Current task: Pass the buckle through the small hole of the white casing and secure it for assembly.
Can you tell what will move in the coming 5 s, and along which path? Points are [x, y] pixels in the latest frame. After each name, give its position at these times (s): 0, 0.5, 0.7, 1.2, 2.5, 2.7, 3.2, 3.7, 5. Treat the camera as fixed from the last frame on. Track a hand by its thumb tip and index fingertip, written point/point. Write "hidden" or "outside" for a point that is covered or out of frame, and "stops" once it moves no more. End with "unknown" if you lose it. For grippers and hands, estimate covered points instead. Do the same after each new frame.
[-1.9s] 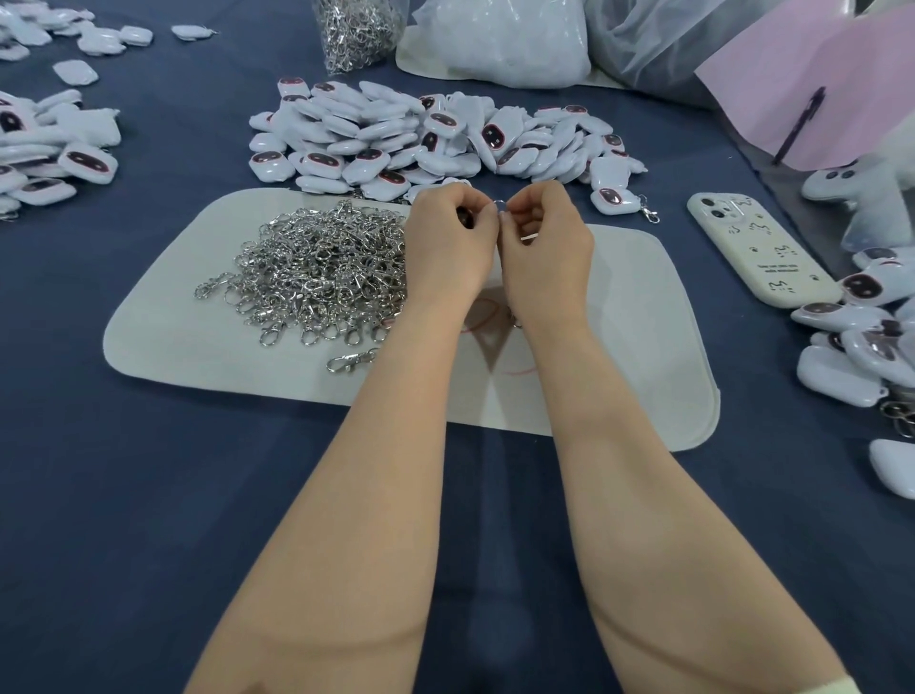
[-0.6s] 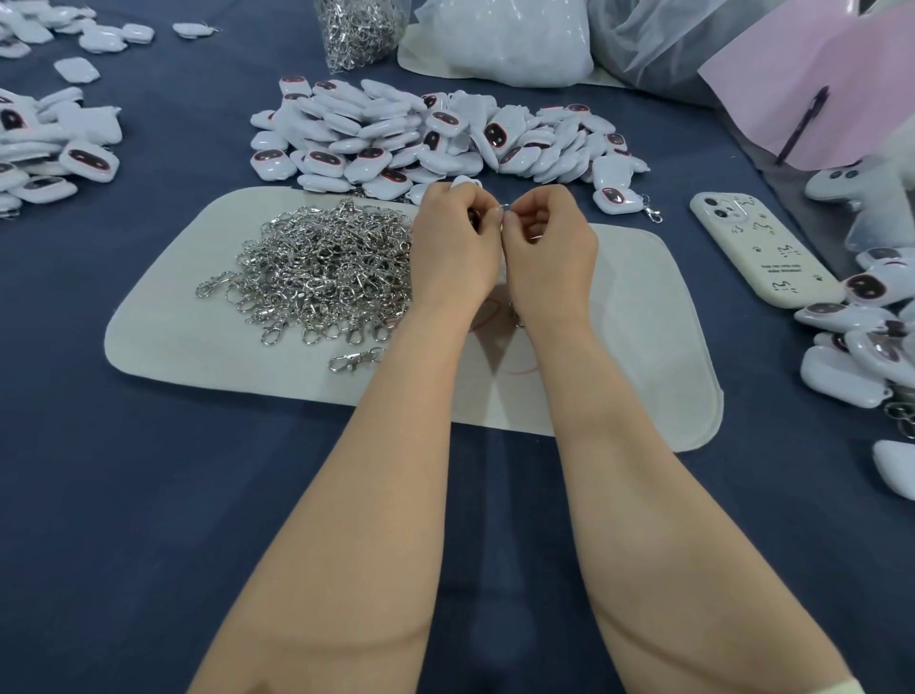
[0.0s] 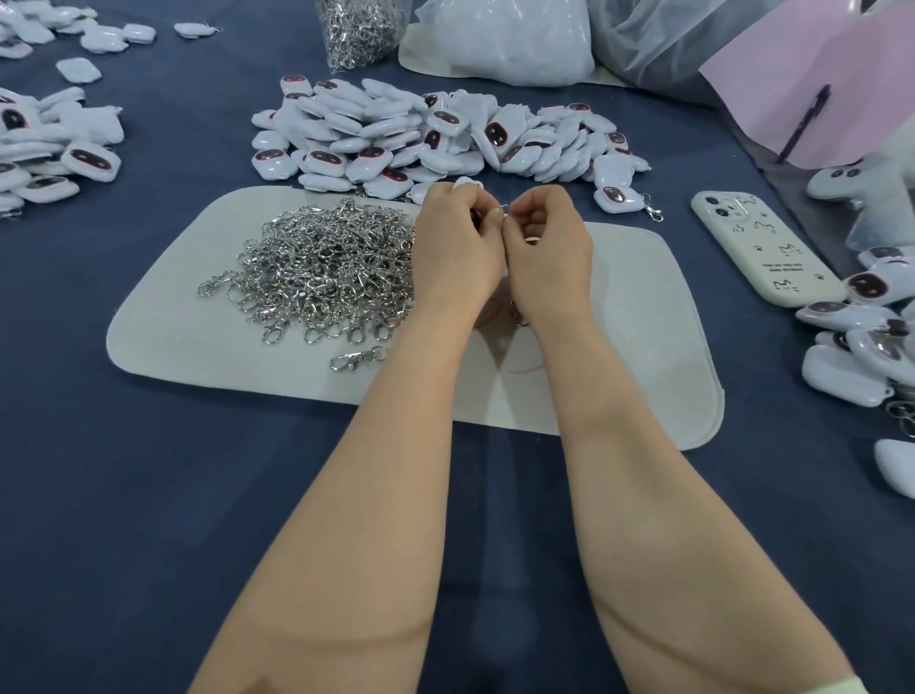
white casing with dark face: [469, 205] [469, 208] [469, 209] [480, 209] [481, 216] [479, 217] [484, 216] [484, 217] [478, 208]
silver metal buckle clasp: [506, 212] [506, 215] [506, 214] [518, 233] [510, 239] [508, 240] [511, 239] [513, 240] [510, 212]
left hand: [489, 207]/[492, 211] [487, 206]/[493, 210] [490, 208]/[497, 212] [495, 210]/[488, 171] [494, 220]/[498, 194] [490, 221]/[495, 194] [496, 223]/[499, 196] [497, 223]/[499, 196] [489, 208]/[489, 190]
right hand: [511, 221]/[511, 207] [511, 223]/[510, 212] [512, 221]/[508, 212] [533, 218]/[535, 209] [521, 219]/[522, 213] [516, 221]/[517, 216] [522, 219]/[522, 214] [528, 220]/[524, 215] [509, 217]/[507, 202]

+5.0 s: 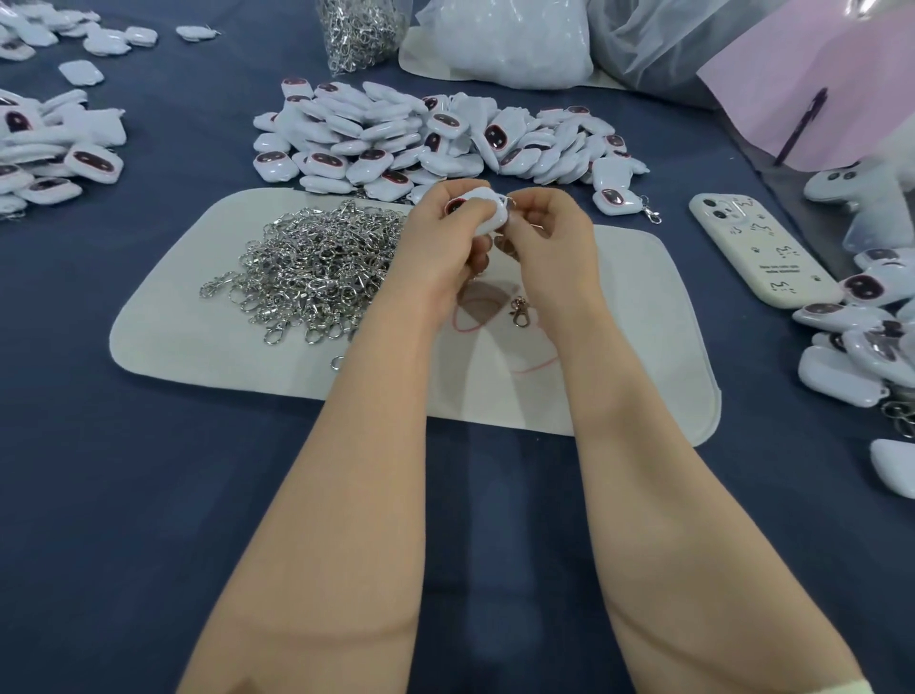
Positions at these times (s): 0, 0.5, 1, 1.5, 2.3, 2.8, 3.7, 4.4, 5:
white casing with dark face: [478, 210] [477, 207] [479, 213] [482, 213] [485, 189] [477, 205] [468, 184] [662, 205] outside
left hand: [488, 210]/[489, 192] [486, 200]/[482, 190] [485, 202]/[486, 199] [483, 209]/[480, 213] [488, 184]/[506, 155] [472, 200]/[468, 200] [476, 172]/[473, 145] [664, 201]/[662, 189] [914, 278]/outside
right hand: [508, 220]/[507, 204] [532, 208]/[518, 206] [509, 221]/[501, 206] [518, 200]/[510, 198] [520, 214]/[509, 223] [507, 204]/[498, 203] [536, 201]/[527, 188] [694, 209]/[681, 207] outside

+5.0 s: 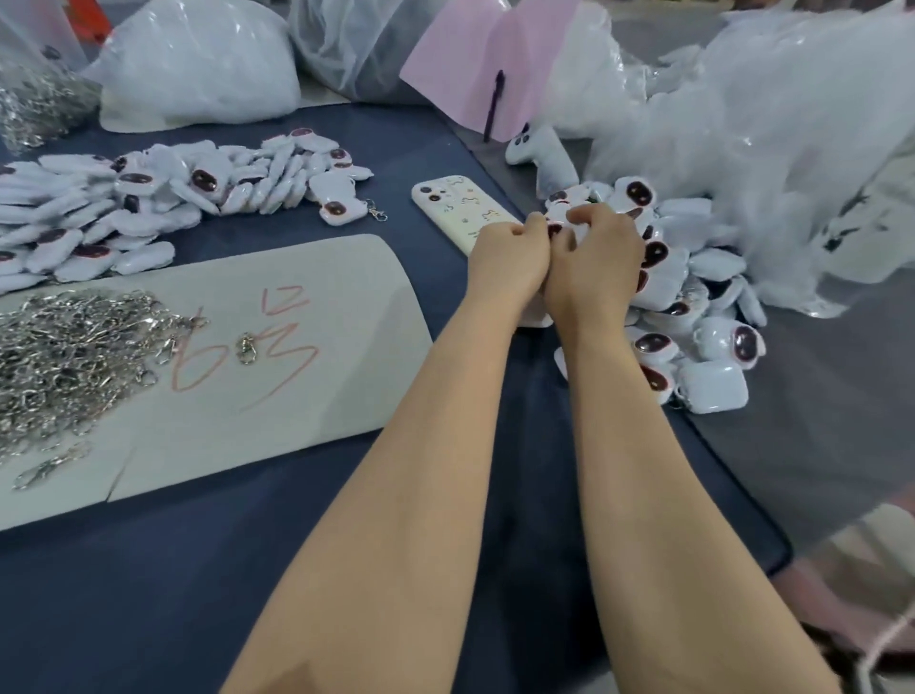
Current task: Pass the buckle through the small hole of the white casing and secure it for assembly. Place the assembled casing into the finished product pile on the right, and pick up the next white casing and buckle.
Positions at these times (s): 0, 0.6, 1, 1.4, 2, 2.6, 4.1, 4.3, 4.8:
left hand: [536, 217]/[555, 245] [450, 189]/[471, 195] [171, 219]/[188, 217] [61, 236]/[61, 230] [75, 230]/[97, 232] [65, 212]/[76, 216] [139, 272]/[125, 239] [192, 260]/[201, 258] [188, 268]/[188, 262]
right hand: [576, 225]/[574, 209] [475, 189]/[463, 173] [211, 236]/[207, 219] [118, 272]/[121, 245] [144, 270]/[153, 247] [79, 166]/[117, 215] [229, 265]/[216, 259] [218, 266]/[203, 259] [213, 264]/[206, 253]

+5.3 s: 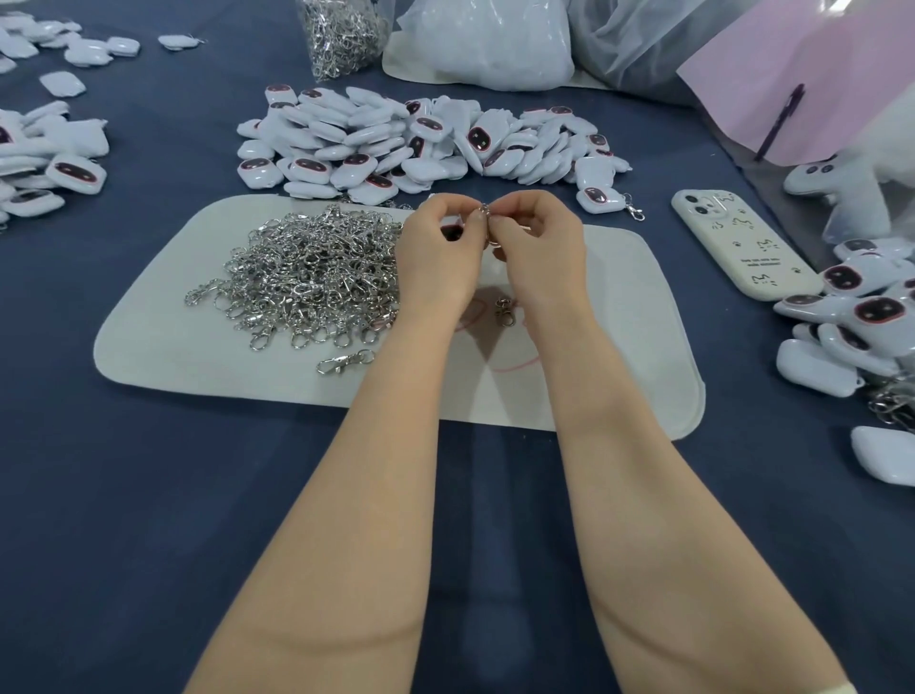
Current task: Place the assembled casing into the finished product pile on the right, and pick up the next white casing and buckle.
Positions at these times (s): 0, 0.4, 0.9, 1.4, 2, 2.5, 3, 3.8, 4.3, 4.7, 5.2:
silver metal buckle clasp: [488, 223] [484, 221] [483, 243] [492, 235] [487, 223] [485, 222] [484, 226] [484, 229] [486, 233] [496, 223] [488, 219]
left hand: [476, 214]/[486, 210] [476, 210]/[488, 226] [457, 203]/[466, 220] [453, 207]/[471, 212] [475, 211]/[482, 218] [472, 211]/[477, 216] [468, 216]/[471, 222] [465, 222]/[467, 221] [468, 225]/[474, 223] [482, 224]/[486, 221] [474, 209]/[475, 213]
right hand: [497, 230]/[492, 213] [498, 225]/[491, 212] [492, 208]/[478, 193] [492, 221]/[494, 206] [493, 224]/[496, 215] [489, 223]/[494, 213] [488, 232]/[488, 222] [488, 229]/[489, 220] [499, 235]/[495, 223] [503, 221]/[505, 211] [495, 218]/[485, 218]

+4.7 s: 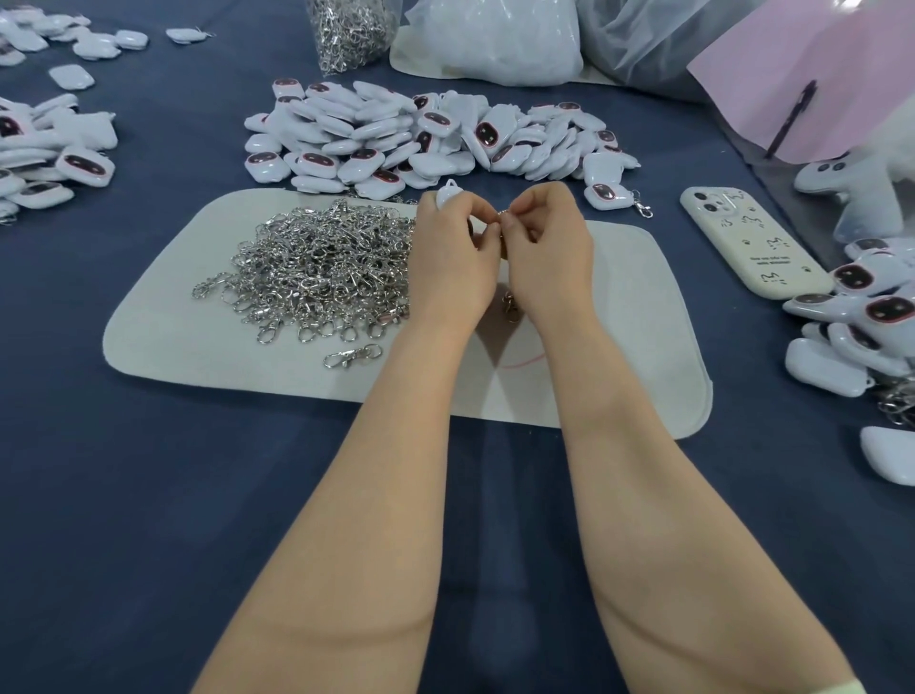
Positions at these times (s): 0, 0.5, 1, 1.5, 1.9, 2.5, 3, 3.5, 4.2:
white casing with dark face: [456, 206] [447, 202] [443, 213] [446, 211] [448, 210] [443, 216] [445, 218] [478, 221] [482, 227]
silver metal buckle clasp: [503, 219] [496, 214] [488, 213] [489, 216] [490, 218] [483, 223] [485, 236] [511, 235] [510, 233]
left hand: [489, 220]/[493, 216] [482, 204]/[483, 208] [477, 211]/[481, 215] [474, 210]/[481, 214] [473, 213]/[479, 215] [469, 219]/[475, 221] [472, 222]/[481, 223] [490, 220]/[476, 199] [499, 226]/[503, 208]
right hand: [510, 217]/[513, 207] [502, 214]/[493, 214] [497, 216]/[498, 212] [498, 218]/[497, 209] [502, 222]/[500, 212] [497, 230]/[488, 218] [498, 227]/[496, 219] [523, 216]/[520, 210] [519, 218]/[520, 210]

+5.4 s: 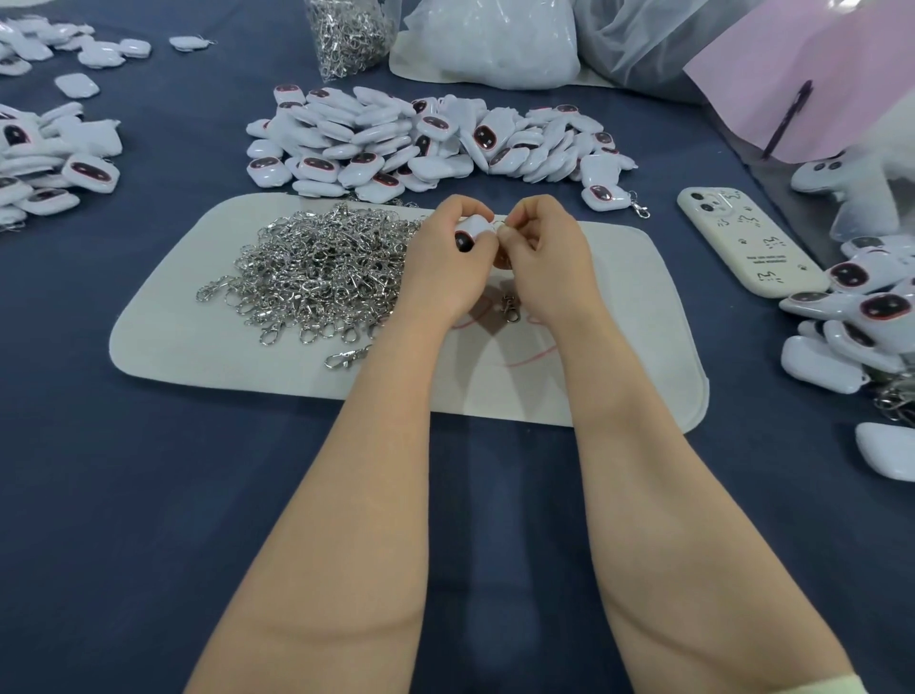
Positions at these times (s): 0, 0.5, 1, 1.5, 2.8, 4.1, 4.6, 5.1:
white casing with dark face: [473, 233] [458, 233] [458, 219] [454, 215] [461, 230] stops
silver metal buckle clasp: [500, 236] [505, 236] [498, 224] [489, 221] [486, 230] stops
left hand: [486, 235]/[492, 217] [470, 224]/[473, 184] [481, 219]/[482, 215] [472, 215]/[474, 215] [467, 224]/[468, 222] [468, 225]/[473, 224] stops
right hand: [507, 226]/[507, 222] [510, 221]/[514, 215] [501, 220]/[506, 215] [493, 224]/[499, 216] [489, 233]/[493, 225] [490, 239]/[494, 231] stops

